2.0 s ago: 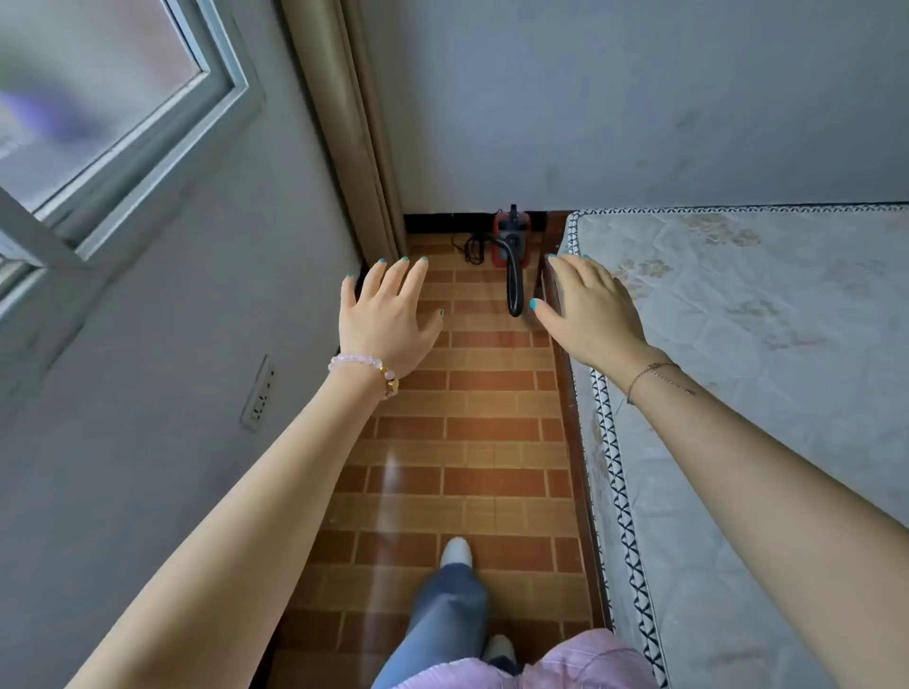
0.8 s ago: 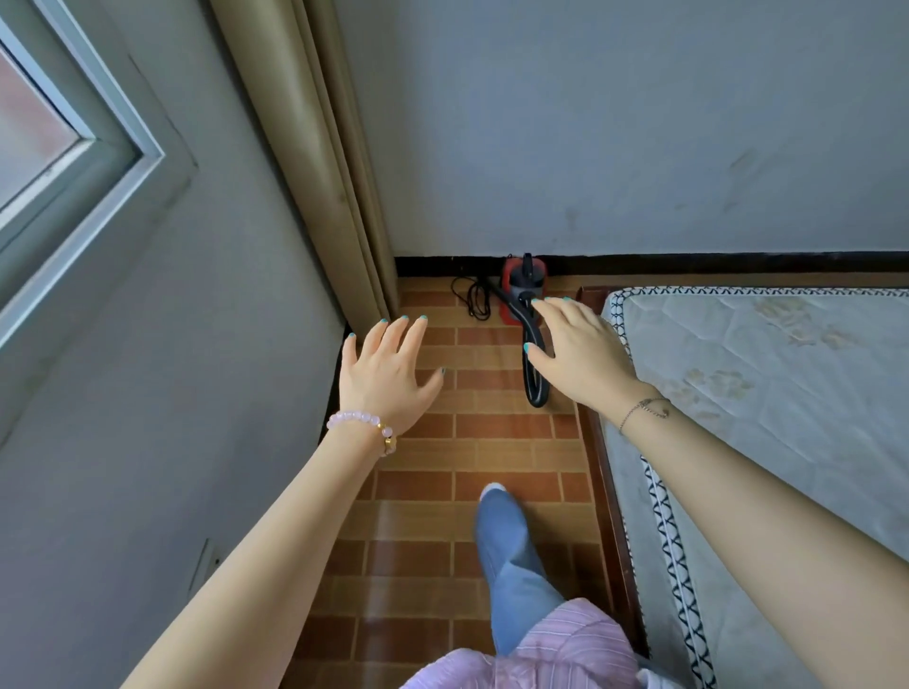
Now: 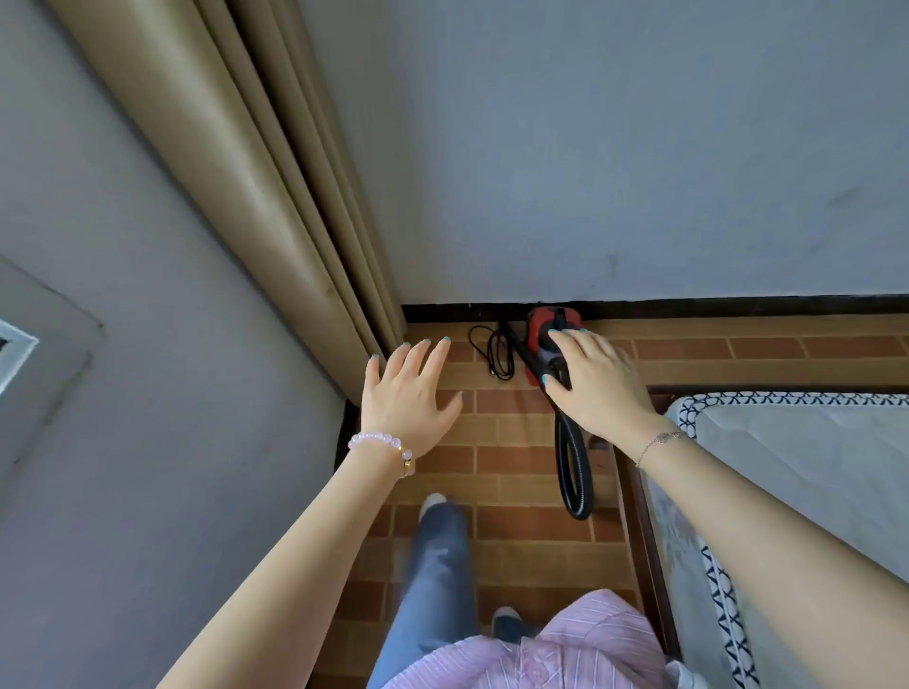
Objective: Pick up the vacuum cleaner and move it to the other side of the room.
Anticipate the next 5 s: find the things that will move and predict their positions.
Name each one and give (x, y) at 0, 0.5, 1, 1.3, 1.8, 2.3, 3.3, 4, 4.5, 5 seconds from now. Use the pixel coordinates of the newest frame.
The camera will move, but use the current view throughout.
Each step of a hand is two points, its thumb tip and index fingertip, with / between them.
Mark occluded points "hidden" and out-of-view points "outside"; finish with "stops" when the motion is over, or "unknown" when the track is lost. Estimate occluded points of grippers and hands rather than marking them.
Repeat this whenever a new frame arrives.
black vacuum wand with hose: (528, 358) (528, 358) (528, 358) (528, 358) (528, 358) (519, 354) (564, 323) (581, 330) (596, 342) (595, 355)
left hand: (459, 389)/(442, 336) (455, 261)/(455, 226) (500, 276)/(510, 249) (502, 316)/(510, 294) (500, 358)/(506, 339) (491, 367)/(497, 348) (496, 348)/(501, 329) (542, 333)/(549, 318) (548, 327)/(562, 313) (489, 359)/(505, 353)
right hand: (547, 372)/(554, 328) (528, 281)/(547, 256) (547, 311)/(570, 296) (540, 352)/(556, 341) (531, 373)/(547, 360) (526, 375)/(535, 374) (565, 343)/(570, 348) (570, 348)/(575, 354) (579, 353)/(581, 361) (575, 367)/(578, 372)

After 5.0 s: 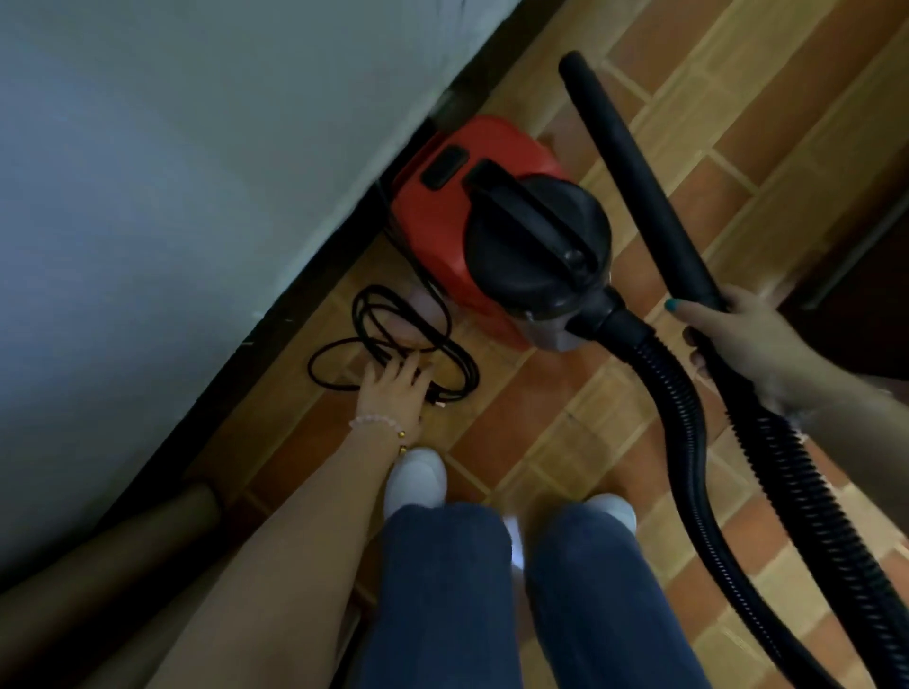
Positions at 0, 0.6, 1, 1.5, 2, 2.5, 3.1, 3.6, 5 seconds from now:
red and black canister vacuum cleaner: (508, 232) (508, 232) (508, 232) (508, 232) (524, 228) (524, 309) hidden hidden hidden
black vacuum wand with hose: (650, 203) (660, 220) (679, 188) (723, 129) (764, 159) (864, 189) hidden hidden hidden
black power cord with plug: (401, 341) (394, 356) (400, 353) (376, 226) (413, 161) (436, 202) hidden hidden hidden
left hand: (419, 410)/(429, 357) (415, 391)/(425, 373) (409, 390)/(422, 375) (483, 252)/(539, 208) (549, 268)/(552, 227) (526, 358)/(575, 334) unknown
right hand: (665, 303)/(671, 301) (671, 318)/(681, 322) (689, 308)/(703, 306) (722, 279)/(740, 285) (752, 307)/(773, 311) (862, 381)/(860, 384) unknown

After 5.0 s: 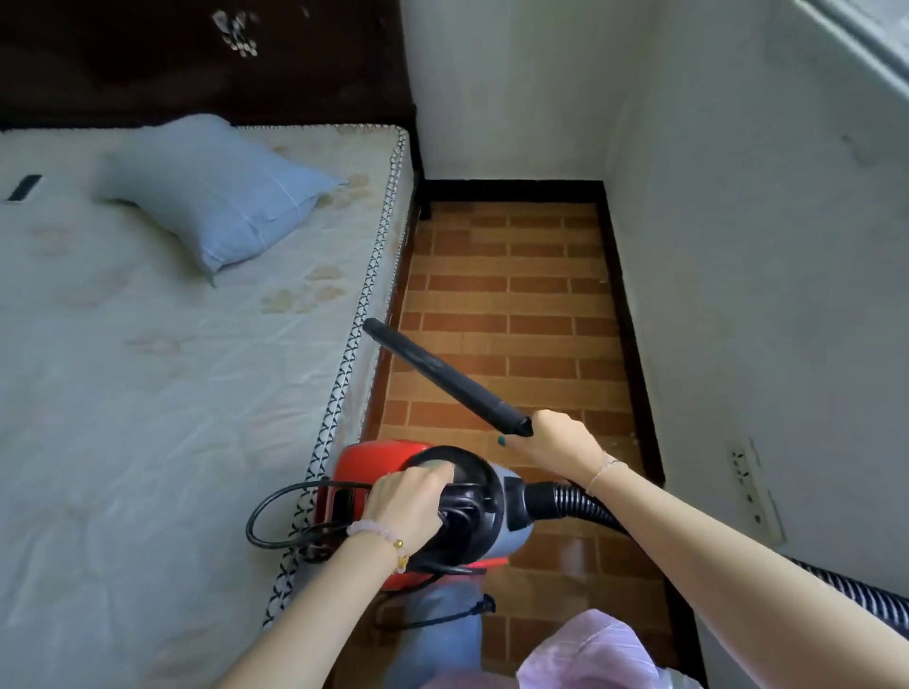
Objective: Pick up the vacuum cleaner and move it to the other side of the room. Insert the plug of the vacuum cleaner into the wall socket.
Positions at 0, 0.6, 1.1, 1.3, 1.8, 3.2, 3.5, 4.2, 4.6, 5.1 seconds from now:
red and black canister vacuum cleaner: (426, 497) (449, 365) (492, 340) (502, 352) (534, 368) (532, 378) stops
black vacuum wand with hose: (449, 379) (533, 321) (567, 323) (589, 344) (609, 395) (564, 428) (564, 430) stops
black power cord with plug: (313, 519) (381, 308) (449, 285) (471, 302) (515, 323) (516, 334) (511, 335) (497, 359) (492, 345) (472, 333)
left hand: (416, 497)/(447, 476) (448, 341)/(467, 348) (490, 320)/(504, 325) (489, 341)/(517, 343) (529, 357)/(546, 366) (502, 363)/(527, 370) (501, 359)/(525, 365) (497, 345)/(505, 352) (493, 336)/(493, 342) (473, 323)/(474, 328)
right hand: (501, 437)/(530, 442) (534, 350)/(551, 368) (567, 334)/(576, 352) (585, 356)/(590, 374) (588, 403)/(587, 418) (542, 444)/(553, 452) (541, 453)/(554, 455) (522, 405)/(529, 405) (492, 402)/(502, 407) (499, 355)/(489, 353)

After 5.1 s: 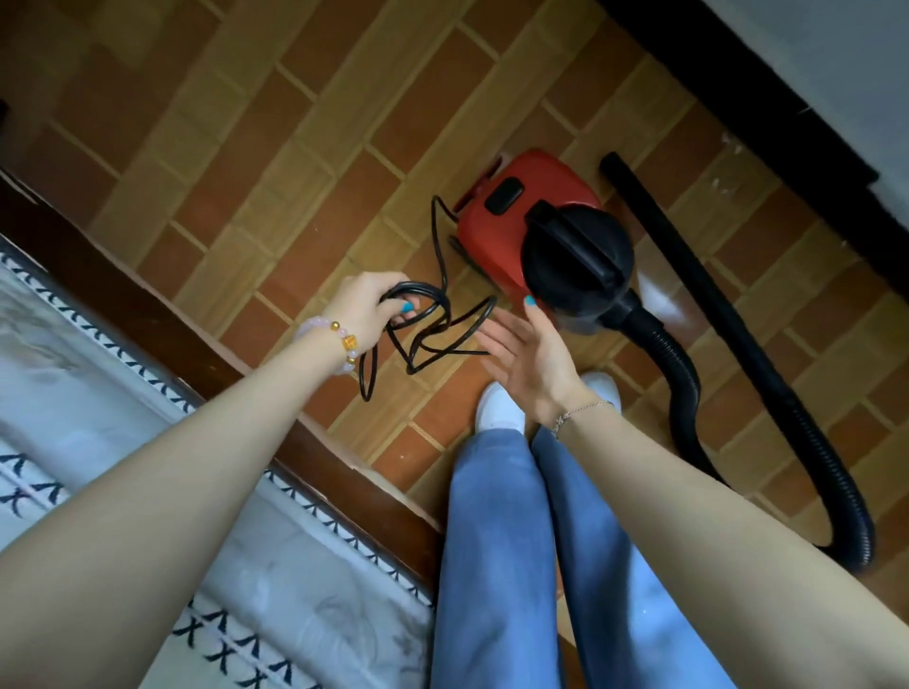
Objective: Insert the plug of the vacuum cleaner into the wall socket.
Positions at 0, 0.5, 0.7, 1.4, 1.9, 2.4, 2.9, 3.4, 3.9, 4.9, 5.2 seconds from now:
black power cord with plug: (423, 321) (479, 349) (474, 344) (429, 185) (374, 33) (294, 28) (339, 100) (401, 7) (762, 115) outside outside
left hand: (399, 299)/(415, 306) (445, 352)/(461, 303) (490, 378)/(493, 389) (381, 121)/(436, 124) outside outside (174, 93)/(113, 14) (514, 326)/(523, 286) unknown
right hand: (519, 305)/(486, 311) (520, 330)/(505, 334) (536, 315)/(519, 322) (624, 317)/(606, 274) (501, 292)/(515, 215) (452, 240)/(469, 176) (434, 212)/(412, 233) (458, 12)/(420, 2) (871, 321)/(779, 357) outside outside

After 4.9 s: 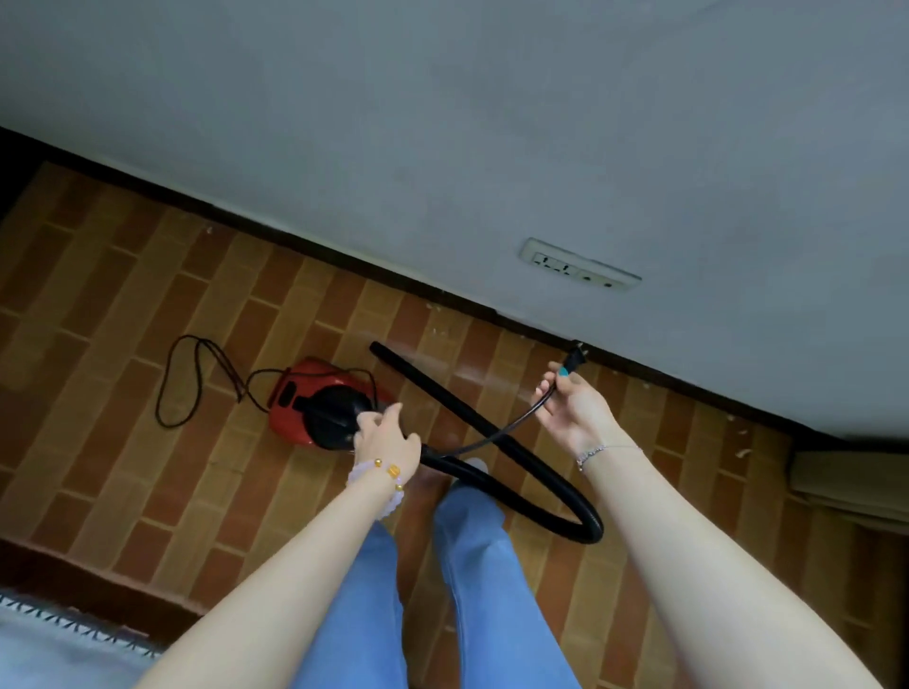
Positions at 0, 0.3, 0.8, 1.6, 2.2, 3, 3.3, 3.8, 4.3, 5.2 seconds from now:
black power cord with plug: (525, 416) (541, 395) (534, 374) (526, 356) (524, 352) (527, 348) (525, 347) (528, 350) (528, 349) (497, 359)
left hand: (407, 433)/(393, 400) (507, 437)/(523, 440) (486, 401)/(497, 409) (479, 372)/(492, 378) (474, 363)/(488, 370) (474, 357)/(488, 363) (471, 355)/(485, 361) (476, 362)/(490, 368) (480, 368)/(491, 373) (400, 406)/(417, 399)
right hand: (555, 380)/(547, 367) (567, 355)/(558, 346) (551, 324)/(543, 320) (548, 307)/(540, 298) (548, 297)/(540, 291) (550, 296)/(543, 293) (550, 297)/(542, 288) (550, 295)/(541, 288) (549, 287)/(541, 287) (501, 395)/(496, 390)

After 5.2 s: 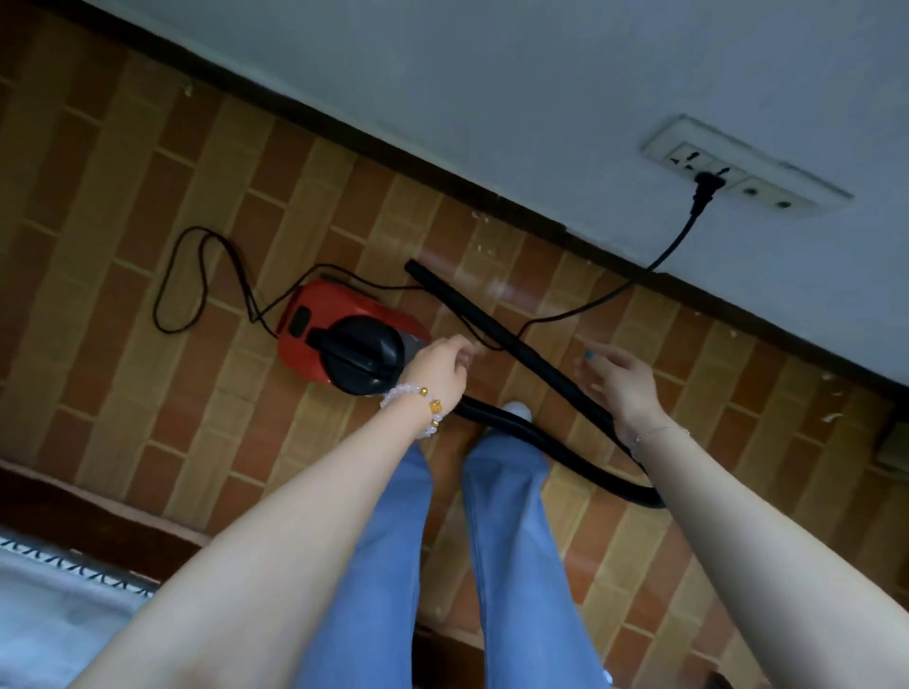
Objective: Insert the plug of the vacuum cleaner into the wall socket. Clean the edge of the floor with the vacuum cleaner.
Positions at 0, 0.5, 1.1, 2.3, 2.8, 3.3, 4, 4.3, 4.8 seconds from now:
black vacuum wand with hose: (490, 328) (488, 324) (523, 349) hidden hidden (460, 395) (560, 431) (579, 415) (532, 373)
left hand: (451, 364)/(473, 353) (442, 403)/(451, 394) (453, 405)/(462, 393) unknown
right hand: (591, 356)/(582, 348) (533, 384)/(550, 359) (548, 411)/(559, 409) unknown

